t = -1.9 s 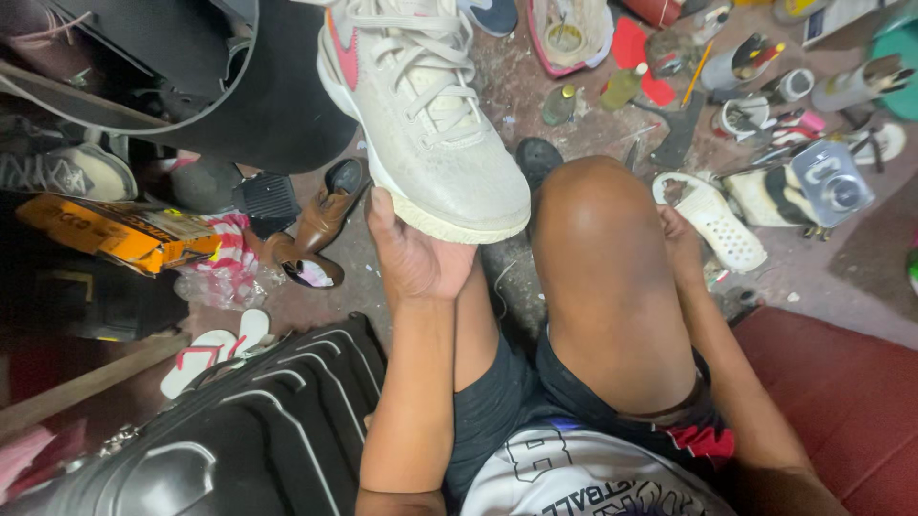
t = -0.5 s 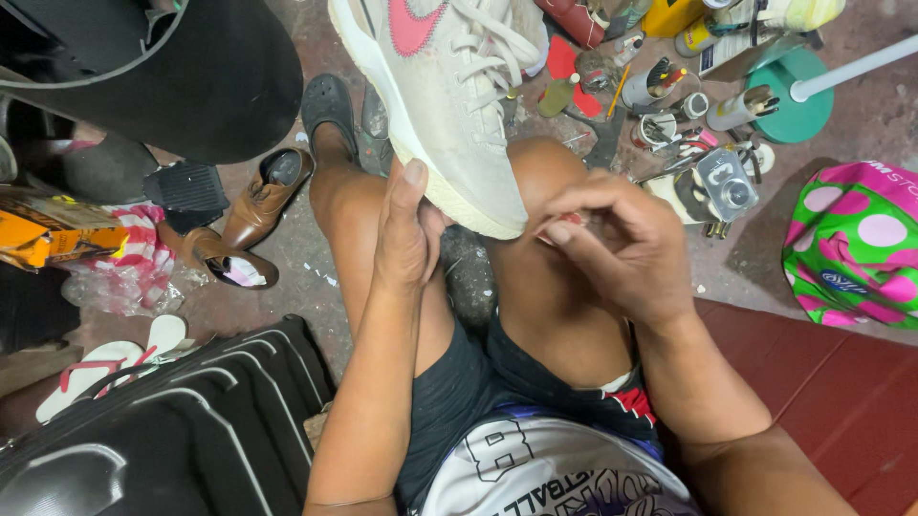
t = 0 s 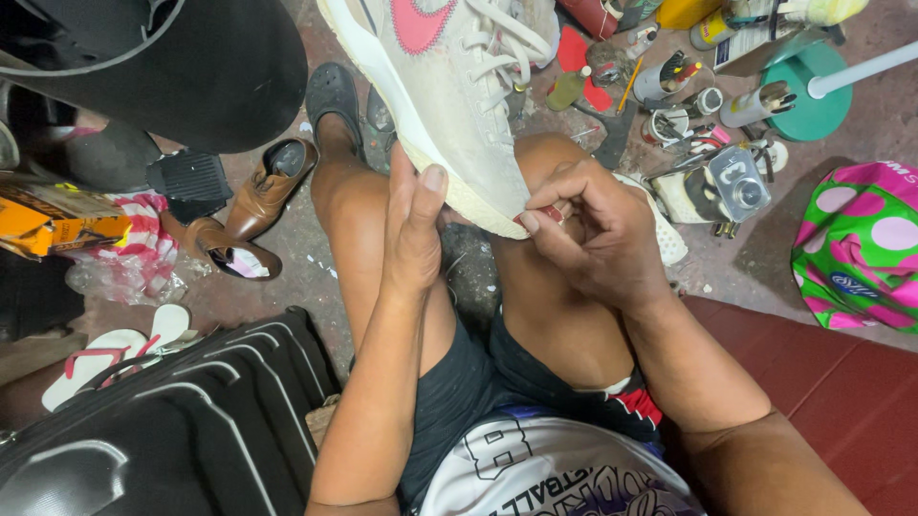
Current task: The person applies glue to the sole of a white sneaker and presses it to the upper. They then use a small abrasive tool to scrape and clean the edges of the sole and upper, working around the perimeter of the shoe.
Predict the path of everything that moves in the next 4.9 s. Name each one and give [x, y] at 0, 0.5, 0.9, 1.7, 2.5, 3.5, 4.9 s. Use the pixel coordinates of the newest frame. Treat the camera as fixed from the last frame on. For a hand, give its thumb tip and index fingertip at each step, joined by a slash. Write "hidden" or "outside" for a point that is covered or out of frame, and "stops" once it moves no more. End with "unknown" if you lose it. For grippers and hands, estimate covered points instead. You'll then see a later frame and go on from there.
small red sandpaper piece: [549, 215] [552, 221] [556, 228] [576, 210] [571, 195] [496, 212] [513, 220]
left hand: [431, 172]/[431, 116] [443, 173]/[441, 128] [437, 175]/[436, 128] [415, 168]/[423, 112] [404, 171]/[413, 120] [422, 161]/[429, 107] [428, 157]/[434, 108]
right hand: [527, 220]/[539, 207] [519, 218]/[534, 203] [521, 225]/[536, 210] [568, 217]/[583, 195] [569, 206]/[601, 172] [503, 209]/[494, 195] [510, 218]/[515, 202]

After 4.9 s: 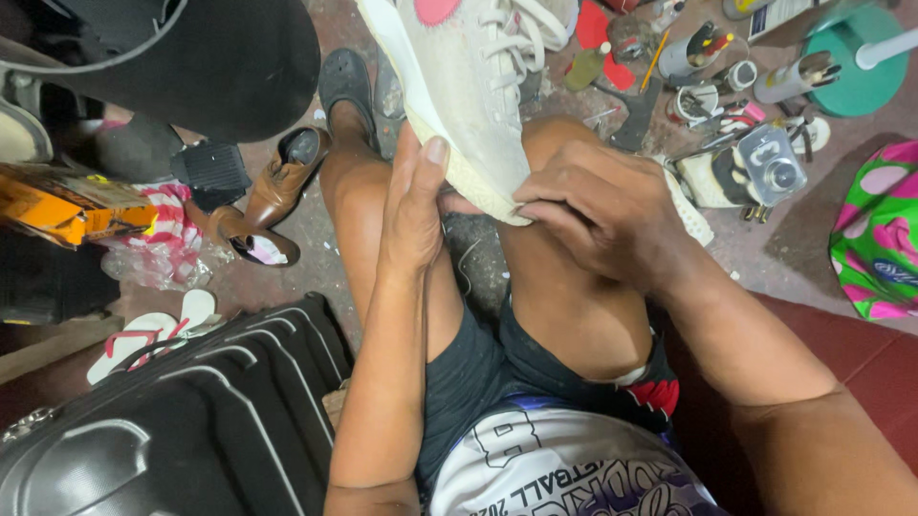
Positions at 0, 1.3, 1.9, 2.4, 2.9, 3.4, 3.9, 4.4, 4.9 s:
small red sandpaper piece: [521, 209] [519, 201] [487, 176] [508, 192] [514, 204] [523, 212] [518, 195] [501, 196] [481, 185]
right hand: [518, 207]/[522, 190] [513, 201]/[520, 182] [499, 180]/[505, 164] [509, 197]/[514, 181] [514, 205]/[519, 189] [517, 210]/[526, 191] [510, 197]/[518, 179] [511, 193]/[504, 180] [501, 191]/[499, 172]

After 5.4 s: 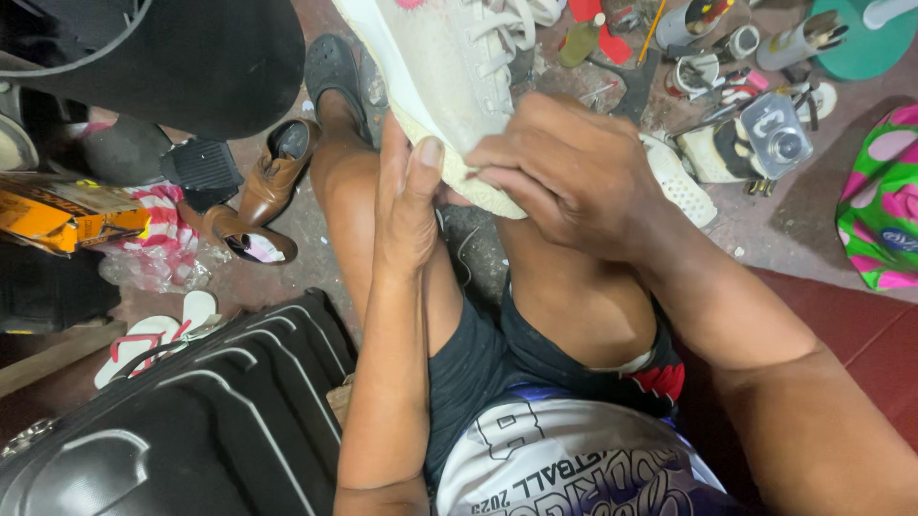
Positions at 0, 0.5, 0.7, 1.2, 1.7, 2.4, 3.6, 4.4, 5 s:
small red sandpaper piece: [472, 173] [487, 180] [511, 201] [493, 172] [473, 173] [510, 198] [459, 158] [489, 187] [520, 210]
right hand: [490, 181]/[485, 160] [499, 185]/[495, 165] [514, 196]/[511, 178] [503, 167]/[502, 152] [494, 182]/[493, 162] [510, 197]/[511, 179] [482, 160]/[481, 147] [500, 194]/[502, 173] [517, 207]/[516, 189]

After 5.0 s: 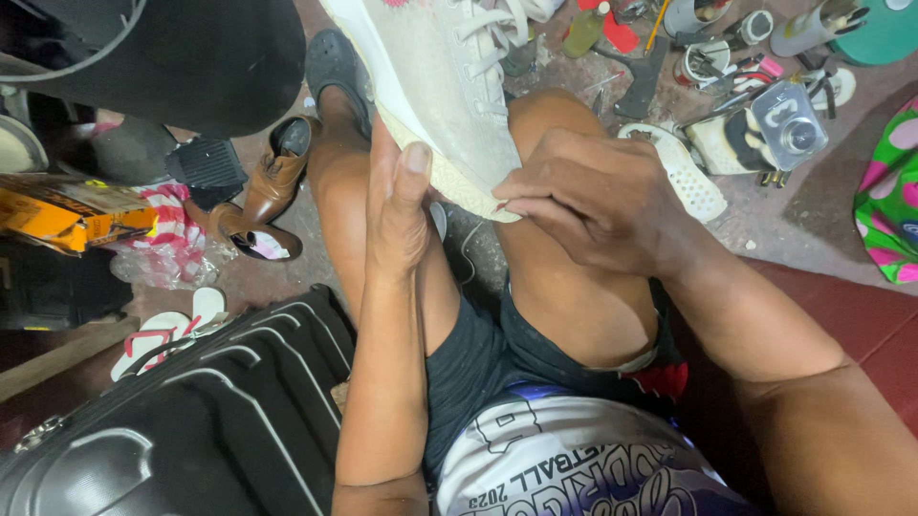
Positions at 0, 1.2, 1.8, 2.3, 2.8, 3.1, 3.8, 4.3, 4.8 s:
white sneaker with pink swoosh: [436, 69] [422, 68] [429, 72] [427, 58] [417, 70] [418, 65] [422, 73] [420, 78] [415, 71]
small red sandpaper piece: [502, 205] [449, 183] [478, 197] [593, 134] [587, 201] [506, 195] [534, 195] [555, 194] [490, 200]
left hand: [416, 156]/[409, 75] [406, 156]/[399, 73] [413, 160]/[404, 77] [412, 169]/[399, 82] [398, 164]/[392, 79] [405, 154]/[400, 82] [425, 146]/[417, 96] [421, 159]/[409, 96] [420, 166]/[411, 96]
right hand: [500, 202]/[497, 184] [468, 185]/[465, 167] [488, 197]/[485, 179] [588, 111]/[593, 93] [538, 209]/[535, 202] [516, 203]/[509, 185] [524, 200]/[528, 197] [539, 190]/[542, 189] [502, 197]/[489, 182]

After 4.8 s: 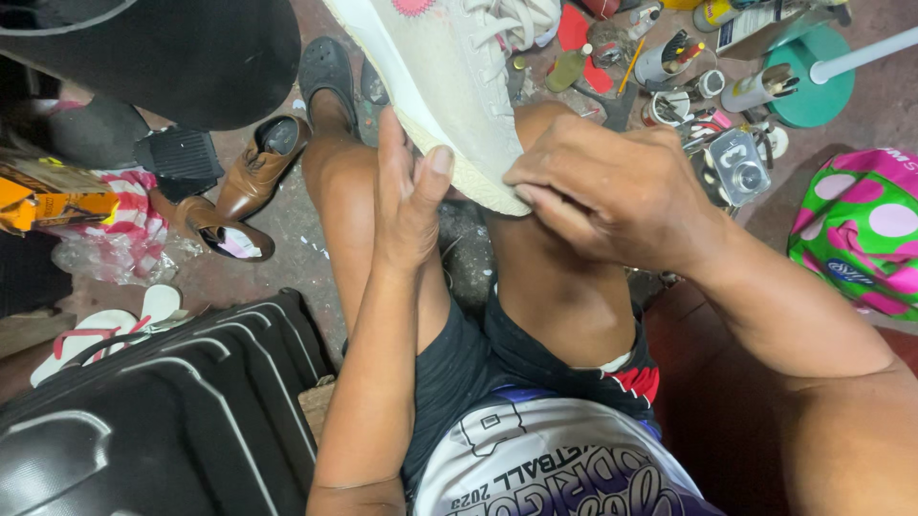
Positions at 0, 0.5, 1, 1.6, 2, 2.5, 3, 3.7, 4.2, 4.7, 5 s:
white sneaker with pink swoosh: [445, 69] [376, 92] [357, 117] [370, 133] [374, 109] [367, 130] [365, 121] [392, 37] [445, 64] [455, 70] [461, 70]
small red sandpaper piece: [516, 191] [623, 191] [475, 301] [493, 314] [495, 301] [494, 334] [469, 326] [598, 192] [545, 197] [524, 200] [506, 179]
left hand: [445, 156]/[431, 96] [347, 199]/[360, 95] [330, 235]/[331, 116] [358, 250]/[335, 116] [355, 242]/[349, 107] [320, 238]/[363, 114] [299, 212]/[372, 111] [380, 156]/[393, 98] [429, 156]/[431, 99] [434, 149]/[434, 93] [444, 146]/[449, 116]
right hand: [526, 189]/[519, 171] [560, 178]/[561, 179] [456, 274]/[441, 272] [480, 271]/[460, 282] [475, 272]/[458, 284] [485, 304]/[443, 297] [474, 318]/[423, 294] [589, 202]/[590, 186] [551, 182]/[543, 176] [529, 197]/[521, 180] [515, 190]/[511, 167]

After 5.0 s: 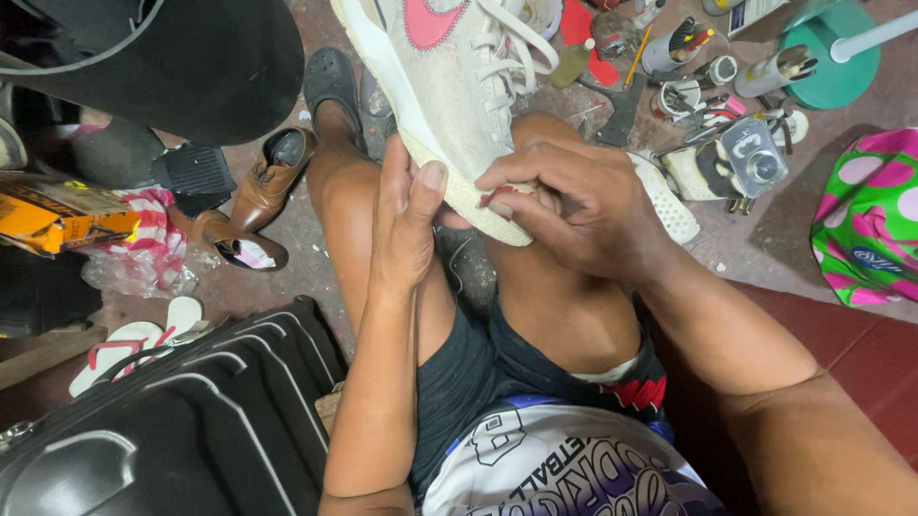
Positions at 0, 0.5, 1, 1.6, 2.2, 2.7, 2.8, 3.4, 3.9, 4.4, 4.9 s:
white sneaker with pink swoosh: [448, 89] [449, 75] [450, 94] [443, 100] [448, 122] [440, 124] [439, 124] [441, 110] stops
small red sandpaper piece: [495, 196] [465, 159] [497, 207] [512, 215] [525, 245] [475, 257] [475, 251] [445, 212] [477, 225] [464, 217] [477, 226]
left hand: [432, 167]/[441, 133] [440, 173]/[440, 133] [430, 170]/[438, 135] [394, 151]/[429, 121] [360, 159]/[415, 114] [358, 165]/[415, 120] [358, 166]/[416, 122] [381, 166]/[423, 125] [389, 171]/[420, 130] [396, 174]/[435, 140] [389, 171]/[422, 131]
right hand: [505, 207]/[499, 185] [484, 170]/[478, 151] [503, 207]/[496, 188] [531, 219]/[531, 200] [533, 225]/[522, 218] [473, 252]/[461, 233] [473, 247]/[462, 230] [463, 208]/[459, 194] [484, 219]/[477, 207] [472, 218]/[471, 203] [476, 221]/[471, 206]

